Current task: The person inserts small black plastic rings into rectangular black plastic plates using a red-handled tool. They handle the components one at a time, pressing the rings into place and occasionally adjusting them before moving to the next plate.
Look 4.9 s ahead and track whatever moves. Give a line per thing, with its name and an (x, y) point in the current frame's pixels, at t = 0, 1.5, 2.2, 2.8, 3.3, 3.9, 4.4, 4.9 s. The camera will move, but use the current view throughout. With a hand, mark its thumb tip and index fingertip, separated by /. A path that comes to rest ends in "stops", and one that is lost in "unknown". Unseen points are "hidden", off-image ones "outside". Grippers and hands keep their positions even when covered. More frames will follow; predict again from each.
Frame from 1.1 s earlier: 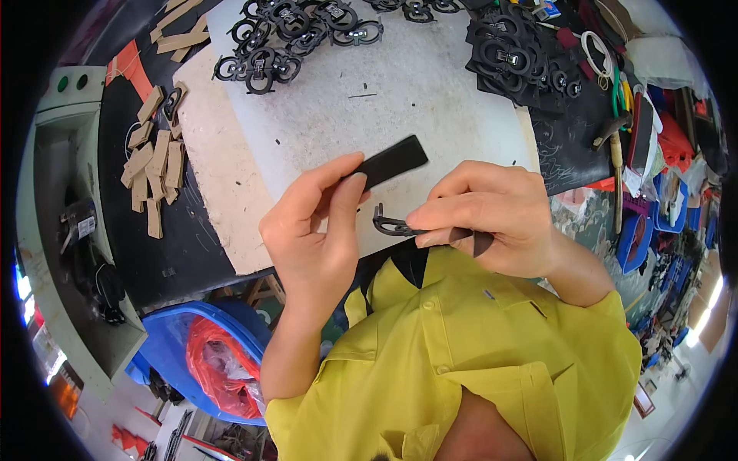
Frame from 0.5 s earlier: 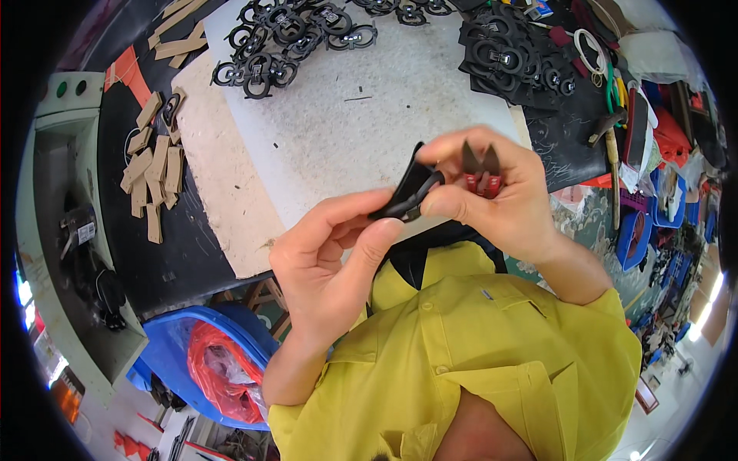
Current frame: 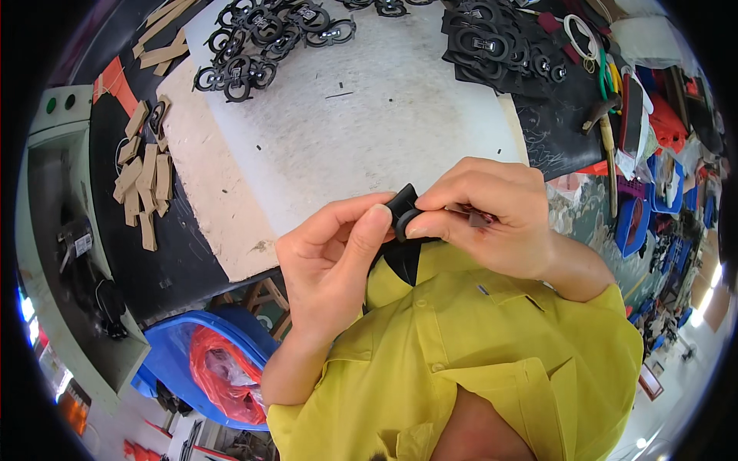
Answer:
black rectangular plate: (397, 207) (381, 203) (377, 215) (386, 211) (376, 207) (370, 170) (355, 185) (380, 184)
black plastic ring buckle: (406, 224) (389, 184) hidden hidden hidden hidden hidden hidden
red-handled snips: (473, 216) (461, 182) (430, 143) (435, 194) (433, 219) (437, 152) (441, 189) (452, 180)
left hand: (380, 216)/(387, 196) (378, 224)/(369, 189) (370, 210)/(368, 206) (371, 219)/(365, 209) (363, 204)/(360, 193) (352, 198)/(344, 167) (330, 193)/(332, 178) (355, 203)/(346, 181)
right hand: (416, 225)/(431, 204) (408, 193)/(405, 178) (416, 177)/(410, 147) (439, 201)/(429, 188) (419, 232)/(407, 231) (391, 180)/(380, 156) (437, 205)/(427, 175) (454, 195)/(445, 182)

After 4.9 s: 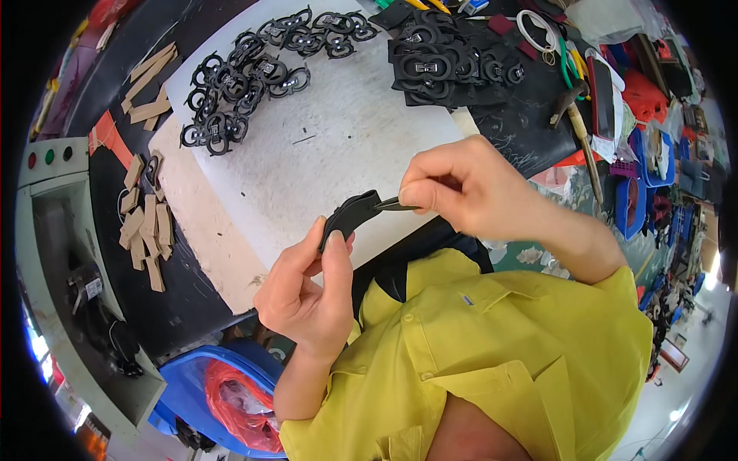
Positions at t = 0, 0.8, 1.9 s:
black rectangular plate: (348, 216) (361, 191) (348, 139)
red-handled snips: (413, 202) (398, 211) hidden
left hand: (327, 235)/(318, 217) (336, 227)/(324, 197) (329, 188)/(339, 171)
right hand: (416, 215)/(407, 204) (392, 215)/(397, 208) (525, 95)/(537, 84)

